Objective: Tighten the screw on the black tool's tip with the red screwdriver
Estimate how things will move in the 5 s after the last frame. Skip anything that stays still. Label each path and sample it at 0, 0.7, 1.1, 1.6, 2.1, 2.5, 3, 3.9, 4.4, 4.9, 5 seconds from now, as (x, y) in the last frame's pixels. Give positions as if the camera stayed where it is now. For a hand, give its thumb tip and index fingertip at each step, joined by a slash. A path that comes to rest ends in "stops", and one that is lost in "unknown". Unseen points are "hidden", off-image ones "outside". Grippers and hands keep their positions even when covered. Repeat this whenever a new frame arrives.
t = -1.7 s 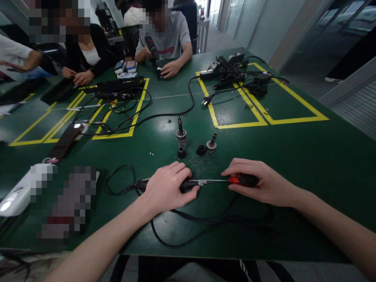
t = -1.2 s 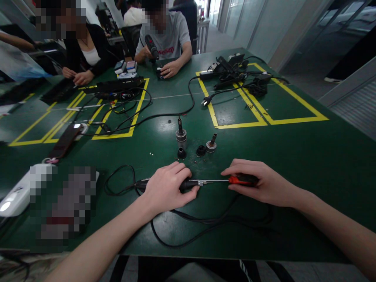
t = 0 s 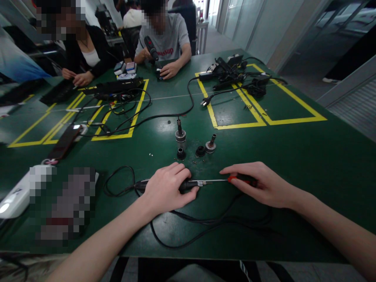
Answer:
black corded soldering tool: (184, 186) (184, 185) (183, 185) (183, 185) (182, 184) (183, 184) (182, 184) (181, 183) (182, 183) (185, 195) (186, 198)
left hand: (194, 186)/(186, 184) (194, 186)/(186, 184) (194, 185)/(186, 183) (193, 185)/(187, 183) (194, 183)/(185, 178) (196, 187)/(184, 182) (193, 185)/(183, 181) (192, 184)/(184, 179) (192, 185)/(183, 182) (193, 193)/(185, 193) (195, 196)/(187, 195)
right hand: (228, 179)/(217, 177) (228, 178)/(220, 176) (229, 173)/(220, 177) (228, 172)/(220, 173) (228, 171)/(222, 174) (226, 179)/(224, 172) (226, 178)/(223, 170) (227, 174)/(222, 177) (227, 178)/(223, 179) (230, 188)/(224, 185) (230, 185)/(225, 183)

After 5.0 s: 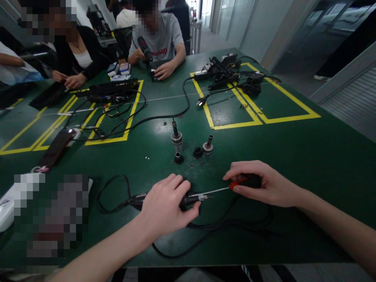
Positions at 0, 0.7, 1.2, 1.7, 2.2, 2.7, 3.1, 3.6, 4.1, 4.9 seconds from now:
black corded soldering tool: (184, 202) (187, 207) (191, 213) (185, 203) (183, 200) (184, 198) (182, 197) (178, 196) (184, 190) (181, 189)
left hand: (193, 199)/(186, 198) (194, 202)/(187, 206) (197, 208)/(191, 212) (191, 198)/(184, 202) (191, 199)/(183, 200) (193, 196)/(184, 198) (192, 198)/(183, 197) (185, 197)/(180, 194) (192, 193)/(185, 187) (189, 192)/(179, 187)
right hand: (229, 186)/(223, 184) (230, 187)/(223, 187) (234, 195)/(228, 192) (230, 194)/(223, 189) (227, 195)/(223, 192) (227, 188)/(222, 191) (225, 186)/(219, 190) (225, 187)/(217, 188) (230, 186)/(222, 183) (228, 187)/(225, 188)

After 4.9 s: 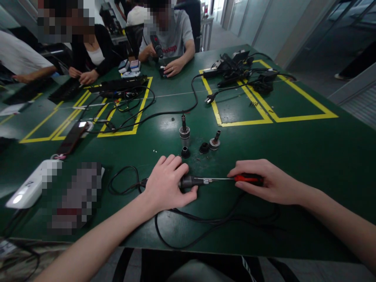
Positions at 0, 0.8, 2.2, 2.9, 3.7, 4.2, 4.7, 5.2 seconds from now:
right hand: (233, 182)/(229, 183) (234, 174)/(224, 176) (233, 176)/(226, 174) (234, 173)/(225, 176) (234, 176)/(226, 173) (233, 178)/(226, 174) (233, 174)/(226, 173) (233, 172)/(228, 176)

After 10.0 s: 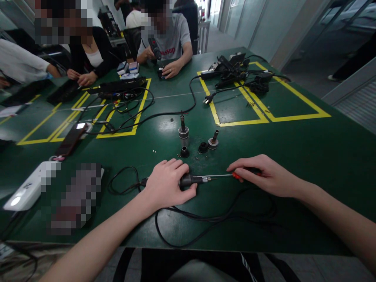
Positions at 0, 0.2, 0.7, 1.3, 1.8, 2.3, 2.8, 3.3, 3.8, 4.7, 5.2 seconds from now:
right hand: (232, 170)/(227, 176) (231, 174)/(225, 175) (231, 173)/(225, 178) (232, 173)/(224, 175) (232, 172)/(224, 172) (234, 170)/(226, 172) (232, 178)/(228, 177) (232, 176)/(227, 172) (232, 176)/(229, 176) (232, 174)/(228, 176) (234, 173)/(227, 171)

